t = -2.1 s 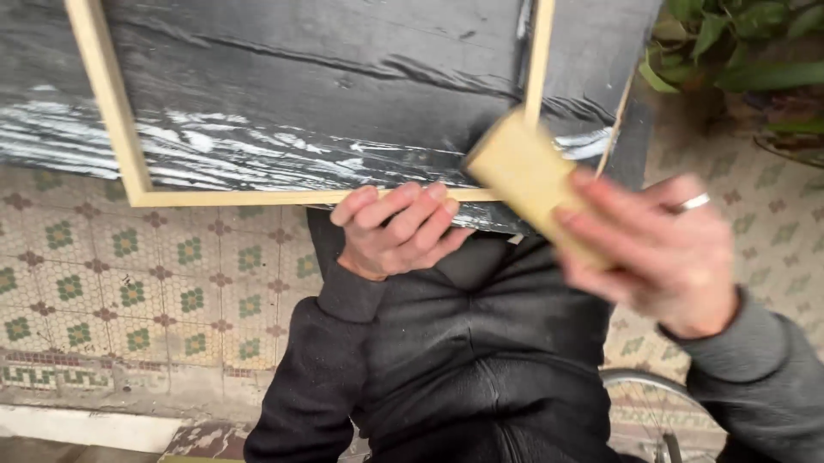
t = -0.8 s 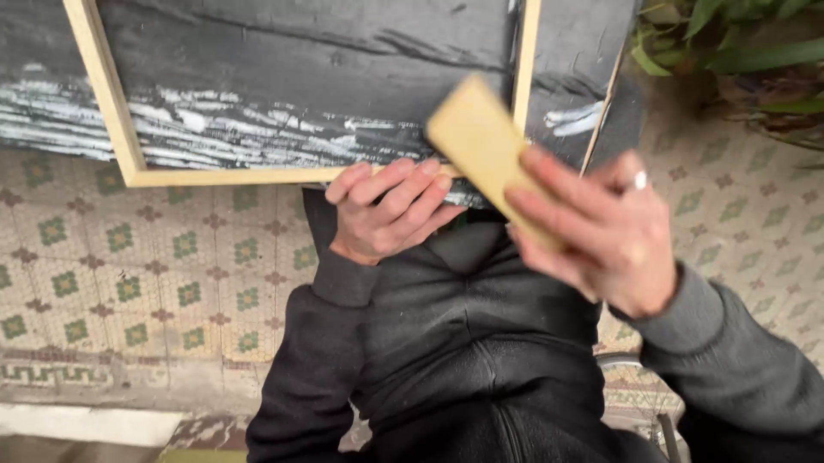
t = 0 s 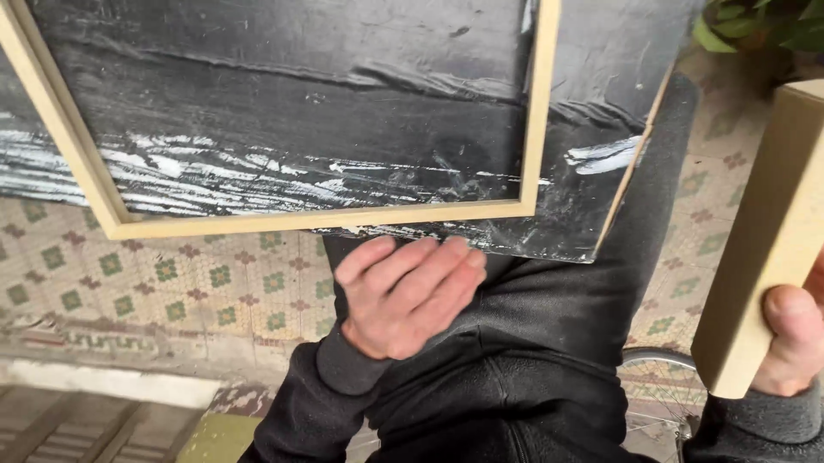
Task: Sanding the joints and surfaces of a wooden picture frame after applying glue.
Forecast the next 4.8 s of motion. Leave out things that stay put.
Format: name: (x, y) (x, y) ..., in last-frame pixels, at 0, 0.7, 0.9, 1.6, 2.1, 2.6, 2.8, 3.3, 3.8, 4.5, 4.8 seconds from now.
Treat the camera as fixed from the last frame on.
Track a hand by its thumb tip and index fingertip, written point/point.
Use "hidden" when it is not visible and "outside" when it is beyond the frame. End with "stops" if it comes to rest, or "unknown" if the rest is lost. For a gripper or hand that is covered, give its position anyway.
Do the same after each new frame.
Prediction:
light wooden picture frame: (299, 96) (314, 47) (352, 40) (396, 82) (395, 69) (389, 70) (394, 87) (395, 76) (402, 47) (402, 71) (397, 73)
yellow sanding block: (769, 235) (775, 238) outside (563, 162) (578, 175) (536, 193) (521, 165) (587, 129) (593, 173) (545, 145) (532, 154)
left hand: (477, 271)/(476, 259) (567, 142)/(518, 57) (565, 119)/(566, 32) (473, 225)/(460, 180) (476, 220)/(450, 169) (474, 215)/(451, 170) (475, 219)/(451, 172) (472, 218)/(446, 168) (482, 212)/(458, 159) stops
right hand: (781, 311)/(805, 255) (791, 297)/(780, 230) outside (561, 236)/(572, 179) (563, 231)/(567, 182) (562, 247)/(564, 203) (547, 242)/(550, 194) (553, 209)/(563, 160) (581, 224)/(589, 175) (554, 237)/(562, 183) (566, 244)/(569, 192)

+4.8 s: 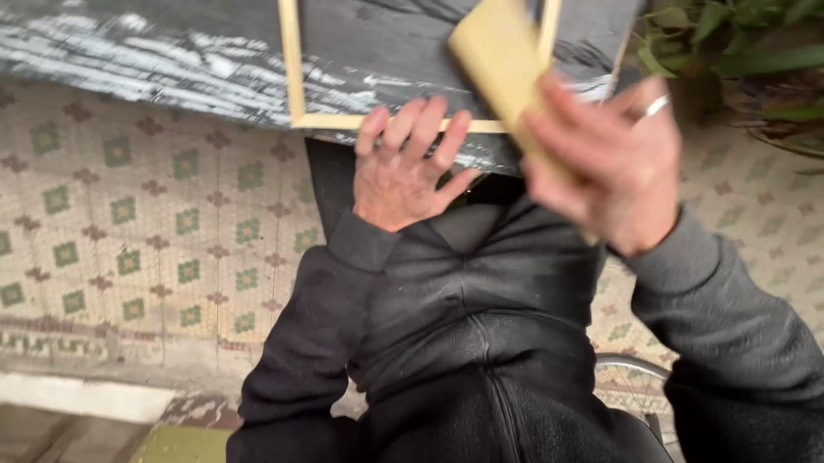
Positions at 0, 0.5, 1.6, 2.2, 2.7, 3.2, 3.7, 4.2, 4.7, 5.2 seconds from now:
light wooden picture frame: (415, 39) (422, 33) (418, 21) (418, 22) (410, 15) (403, 32) (415, 27) (418, 11) (410, 7) (405, 25)
yellow sanding block: (525, 103) (577, 90) (565, 92) (565, 92) (526, 130) (493, 111) (546, 74) (569, 102) (535, 135) (506, 106)
left hand: (477, 169)/(466, 114) (471, 171)/(457, 118) (469, 165)/(450, 118) (469, 167)/(450, 118) (465, 165)/(443, 116) (463, 164)/(442, 115) (467, 167)/(446, 117) (469, 167)/(448, 115) (470, 161)/(448, 110) (467, 165)/(443, 117)
right hand: (548, 181)/(553, 131) (550, 163)/(555, 114) (533, 149)/(549, 95) (535, 151)/(548, 95) (526, 168)/(538, 117) (517, 160)/(527, 115) (532, 155)/(541, 106) (545, 160)/(554, 107) (547, 173)/(552, 126) (531, 174)/(536, 123)

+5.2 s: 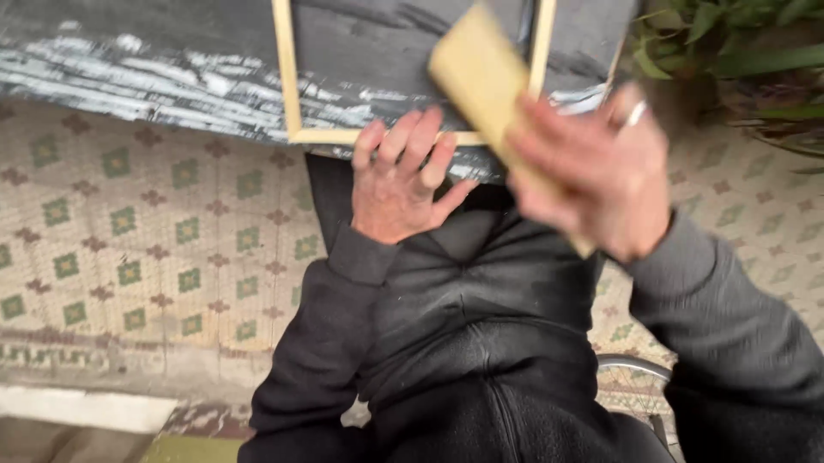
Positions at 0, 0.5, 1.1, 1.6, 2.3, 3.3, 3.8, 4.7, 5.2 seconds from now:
light wooden picture frame: (412, 45) (414, 38) (410, 36) (408, 23) (412, 51) (409, 27) (398, 44) (403, 30) (403, 33)
yellow sanding block: (511, 122) (554, 83) (534, 79) (550, 113) (515, 115) (540, 148) (492, 120) (508, 136) (524, 86)
right hand: (537, 187)/(541, 139) (534, 163)/(541, 115) (520, 157)/(530, 112) (529, 162)/(542, 109) (528, 190)/(538, 140) (554, 184)/(555, 143) (529, 184)/(533, 139) (542, 187)/(543, 141) (533, 170)/(534, 122)

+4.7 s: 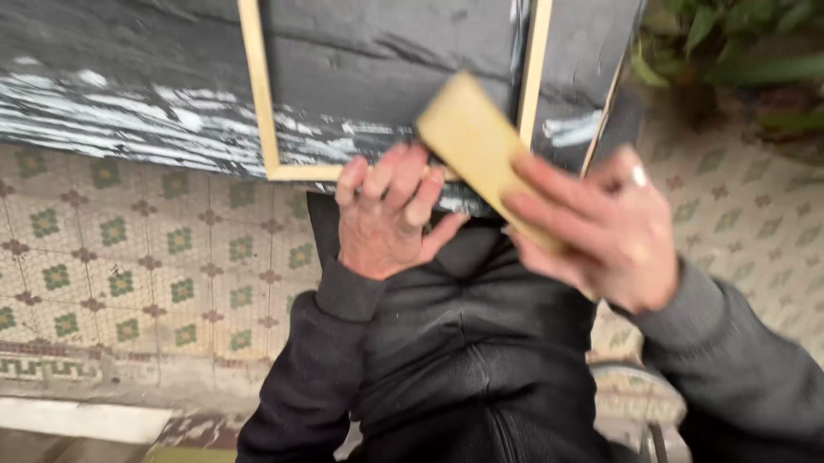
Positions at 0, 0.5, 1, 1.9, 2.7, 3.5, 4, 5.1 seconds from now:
light wooden picture frame: (393, 64) (393, 67) (396, 60) (384, 99) (390, 30) (327, 72) (314, 72) (326, 59)
yellow sanding block: (506, 176) (522, 127) (560, 163) (676, 223) (712, 231) (523, 130) (478, 127) (509, 111)
left hand: (463, 211)/(438, 167) (461, 210)/(435, 172) (462, 216)/(432, 175) (483, 250)/(486, 212) (499, 85)/(502, 25) (461, 220)/(433, 159) (461, 217)/(426, 152) (463, 211)/(430, 144)
right hand: (542, 229)/(543, 185) (532, 213)/(533, 166) (538, 223)/(542, 174) (661, 269)/(684, 222) (750, 267)/(713, 209) (528, 200)/(528, 160) (509, 212)/(499, 167) (528, 196)/(525, 151)

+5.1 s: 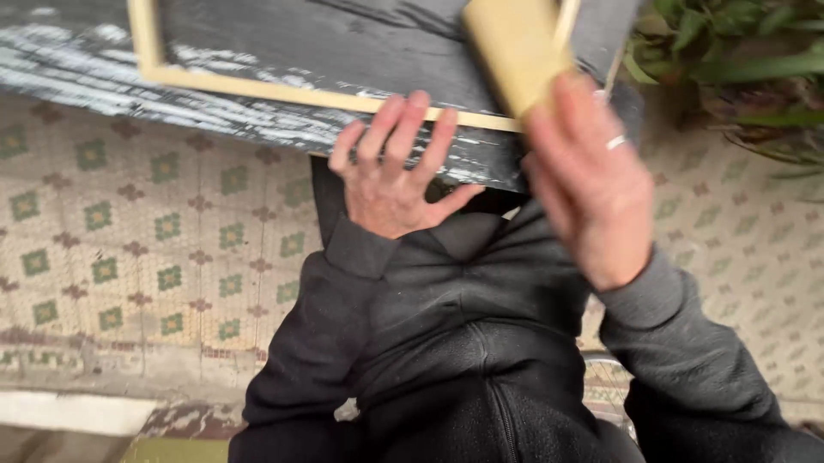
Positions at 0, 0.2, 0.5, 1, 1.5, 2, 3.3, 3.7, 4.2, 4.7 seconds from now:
light wooden picture frame: (354, 28) (377, 27) (362, 22) (378, 20) (365, 21) (350, 28) (380, 10) (362, 26) (380, 16) (370, 16)
yellow sanding block: (538, 90) (588, 101) (579, 75) (587, 116) (555, 143) (522, 109) (589, 133) (551, 92) (603, 102) (548, 153)
right hand: (550, 177)/(553, 131) (557, 170)/(559, 123) (556, 159)/(561, 117) (561, 165)/(569, 120) (556, 184)/(567, 139) (551, 185)/(552, 139) (568, 176)/(576, 134) (551, 177)/(560, 132) (566, 166)/(569, 114) (562, 190)/(565, 147)

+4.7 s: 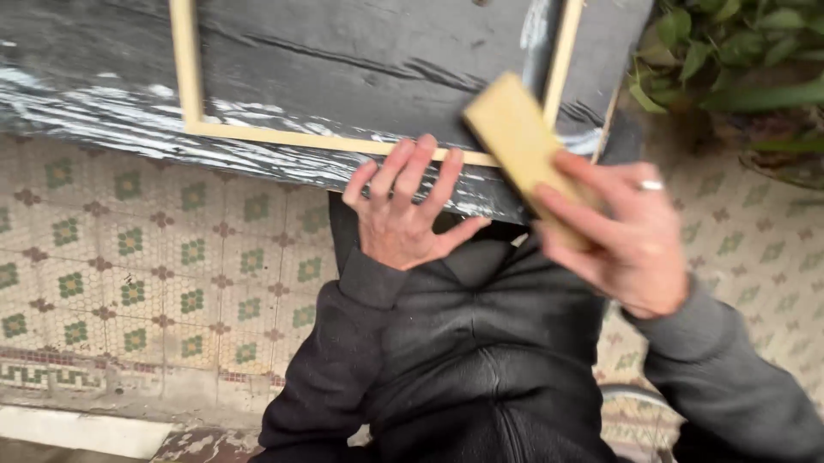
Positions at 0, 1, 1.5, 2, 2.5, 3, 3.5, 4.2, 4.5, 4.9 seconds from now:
light wooden picture frame: (373, 58) (377, 58) (363, 53) (365, 57) (375, 49) (359, 56) (370, 51) (366, 46) (370, 40) (372, 48)
yellow sanding block: (541, 174) (593, 140) (527, 165) (530, 121) (560, 157) (524, 165) (545, 126) (538, 184) (551, 181) (577, 138)
right hand: (557, 208)/(555, 168) (568, 195)/(571, 152) (543, 204)/(547, 158) (529, 188)/(536, 147) (542, 205)/(550, 166) (552, 210)/(553, 165) (554, 201)/(557, 157) (549, 217)/(553, 172) (552, 214)/(559, 174) (552, 187)/(560, 146)

